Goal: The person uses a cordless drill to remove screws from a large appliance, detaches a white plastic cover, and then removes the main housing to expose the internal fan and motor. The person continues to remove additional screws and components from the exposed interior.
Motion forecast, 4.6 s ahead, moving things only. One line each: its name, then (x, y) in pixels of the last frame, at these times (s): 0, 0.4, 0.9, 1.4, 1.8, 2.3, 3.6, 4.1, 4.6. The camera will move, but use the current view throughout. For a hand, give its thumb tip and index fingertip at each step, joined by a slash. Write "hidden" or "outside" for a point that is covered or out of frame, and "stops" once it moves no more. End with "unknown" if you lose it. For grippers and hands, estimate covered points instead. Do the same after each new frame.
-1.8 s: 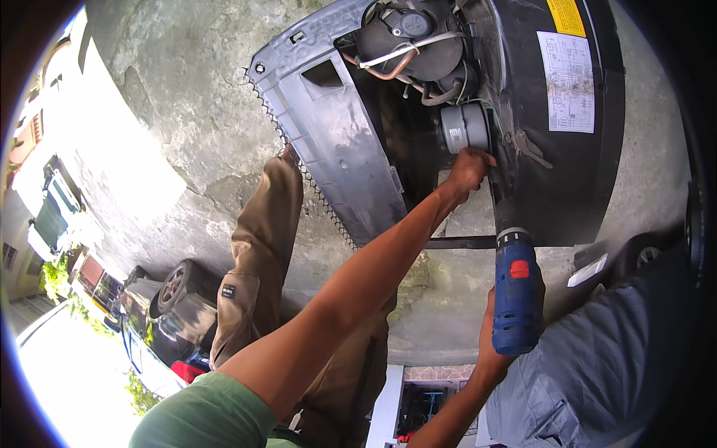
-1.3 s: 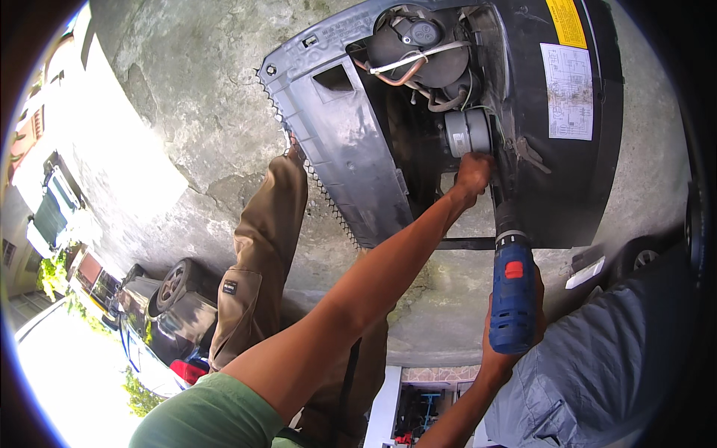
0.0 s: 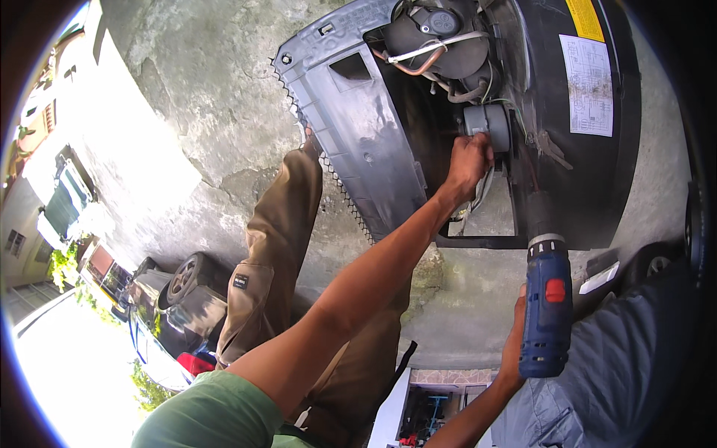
blue and orange cordless drill: (548, 293) (544, 260) (543, 243) (555, 248) (559, 243) (545, 250) (516, 251) (514, 241) (505, 246)
left hand: (485, 136)/(493, 153) (508, 138)/(517, 147) (511, 129)/(515, 141) (520, 133)/(518, 147) (511, 128)/(519, 144) (507, 132)/(514, 146) unknown
right hand: (524, 300)/(543, 300) (525, 265)/(538, 264) (529, 261)/(564, 231) (540, 262)/(557, 249) (538, 261)/(553, 258) (526, 265)/(560, 242) (511, 254)/(551, 232) (517, 240)/(542, 225) (504, 255)/(526, 244)

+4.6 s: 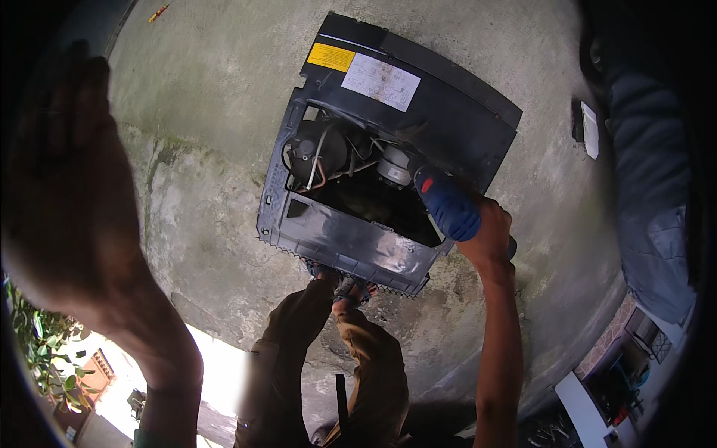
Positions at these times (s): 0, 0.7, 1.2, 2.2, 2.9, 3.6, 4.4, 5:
blue and orange cordless drill: (446, 204) (484, 277) (409, 390) (284, 253) (288, 263) (286, 257) (286, 263) (265, 310)
right hand: (450, 208)/(456, 187) (478, 282)/(492, 246) (402, 378)/(429, 350) (278, 264)/(297, 245) (280, 270)/(305, 254) (284, 265)/(303, 248) (285, 270)/(305, 253) (259, 321)/(289, 296)

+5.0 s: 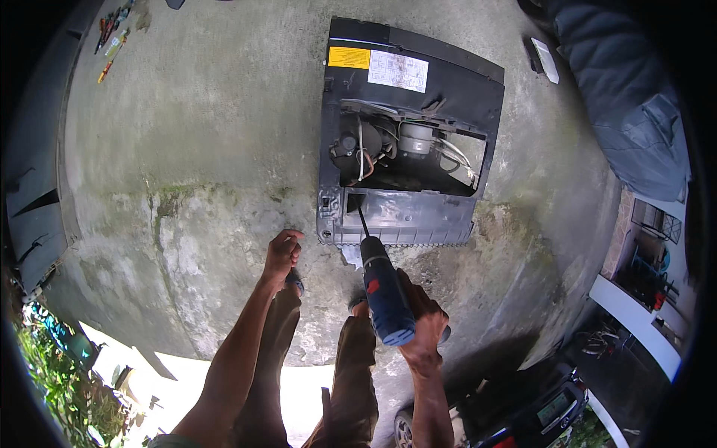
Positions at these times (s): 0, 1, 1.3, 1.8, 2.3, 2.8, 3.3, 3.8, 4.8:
blue and orange cordless drill: (385, 293) (405, 313) (388, 271) (372, 254) (372, 249) (377, 263) (395, 310) (405, 345) (353, 108)
left hand: (297, 237)/(303, 237) (285, 223)/(289, 227) (298, 214)/(300, 216) (304, 202)/(307, 202) (302, 207)/(309, 205) (305, 205)/(312, 201) (285, 199)/(286, 214) (331, 192)/(332, 216) (314, 108)/(321, 112)
right hand: (382, 306)/(404, 270) (393, 324)/(416, 291) (379, 283)/(401, 256) (366, 265)/(383, 244) (366, 262)/(383, 243) (369, 271)/(383, 252) (384, 308)/(398, 287) (401, 299)/(419, 270) (343, 126)/(364, 96)

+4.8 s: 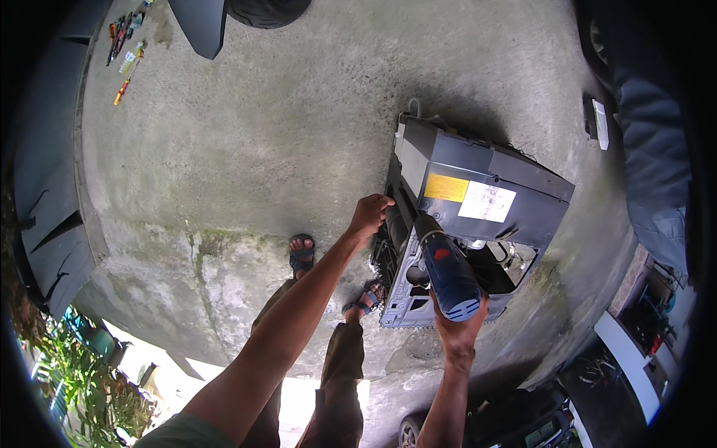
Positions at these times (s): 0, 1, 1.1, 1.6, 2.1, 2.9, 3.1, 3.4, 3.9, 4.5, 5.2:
blue and orange cordless drill: (447, 269) (454, 270) (452, 268) (444, 270) (432, 270) (449, 343) (520, 345) (549, 295) (564, 274) (563, 266) (559, 302)
left hand: (389, 201)/(395, 205) (407, 199)/(409, 196) (407, 199)/(408, 195) (397, 187)/(398, 188) (392, 178)/(385, 185) (369, 159)/(369, 167) (381, 161)/(381, 172) (470, 155)/(463, 171) (474, 174)/(474, 159) (467, 179)/(480, 164) (472, 174)/(474, 161)
right hand: (435, 286)/(458, 257) (437, 289)/(462, 265) (433, 289)/(464, 267) (433, 284)/(451, 253) (431, 282)/(455, 253) (449, 349)/(474, 318) (508, 349)/(538, 323) (537, 311)/(561, 282) (557, 298)/(572, 267) (564, 287)/(574, 254) (557, 316)/(572, 286)

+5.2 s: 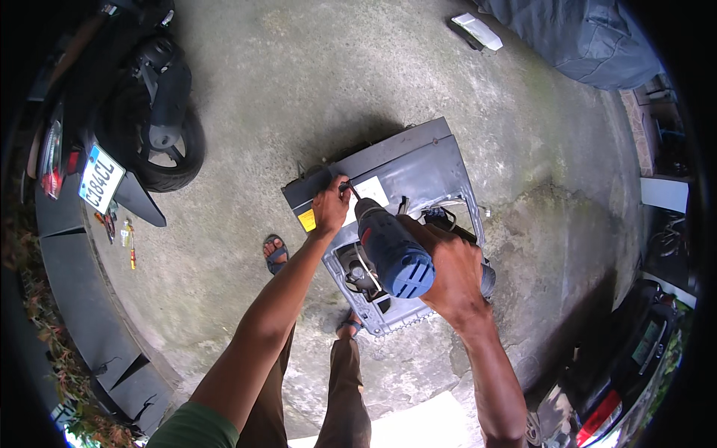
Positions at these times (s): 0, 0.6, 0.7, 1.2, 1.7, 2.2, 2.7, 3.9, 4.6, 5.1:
blue and orange cordless drill: (393, 249) (509, 259) (526, 240) (550, 184) (539, 192) (516, 160) (505, 127) (527, 182) (434, 371) (299, 287)
left hand: (349, 190)/(344, 180) (358, 200)/(363, 195) (369, 188)/(374, 183) (396, 140)/(400, 136) (359, 143)/(358, 158) (398, 151)/(401, 151) (397, 152)/(400, 152) (412, 142)/(414, 150) (263, 238)/(270, 237) (258, 346)/(261, 346)
right hand: (404, 260)/(403, 225) (480, 288)/(491, 263) (497, 274)/(506, 250) (524, 214)/(532, 199) (512, 220)/(519, 204) (505, 189)/(511, 176) (505, 159)/(505, 141) (514, 215)/(523, 194) (411, 388)/(414, 374) (292, 290)/(294, 288)

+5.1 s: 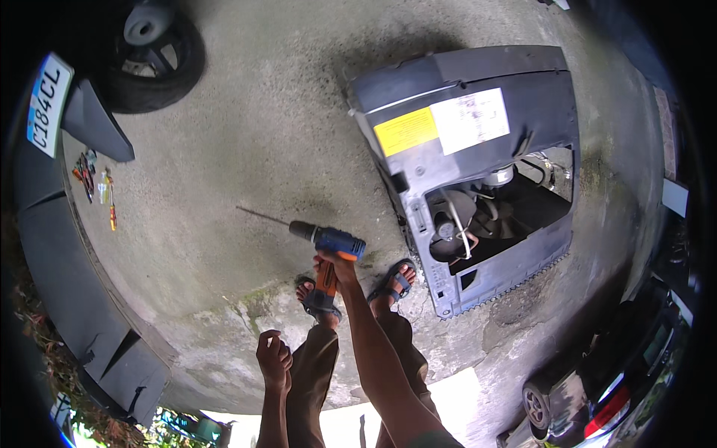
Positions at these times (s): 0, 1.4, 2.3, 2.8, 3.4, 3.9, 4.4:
blue and orange cordless drill: (333, 246) (316, 247) (316, 247) (316, 247) (316, 247) (310, 234) (512, 397)
dark gray appliance housing with yellow and white labels: (482, 174) (522, 183) (335, 432) (320, 404) stops
left hand: (275, 335)/(280, 335) (444, 304)/(430, 323) outside outside (460, 435)/(459, 433) (426, 438)/(429, 438) (377, 411)/(411, 383)
right hand: (321, 251)/(322, 248) (604, 170)/(605, 192) (381, 411)/(387, 412) (336, 396)/(339, 396) (323, 246)/(336, 231) (313, 234)/(313, 235) (492, 417)/(489, 404)

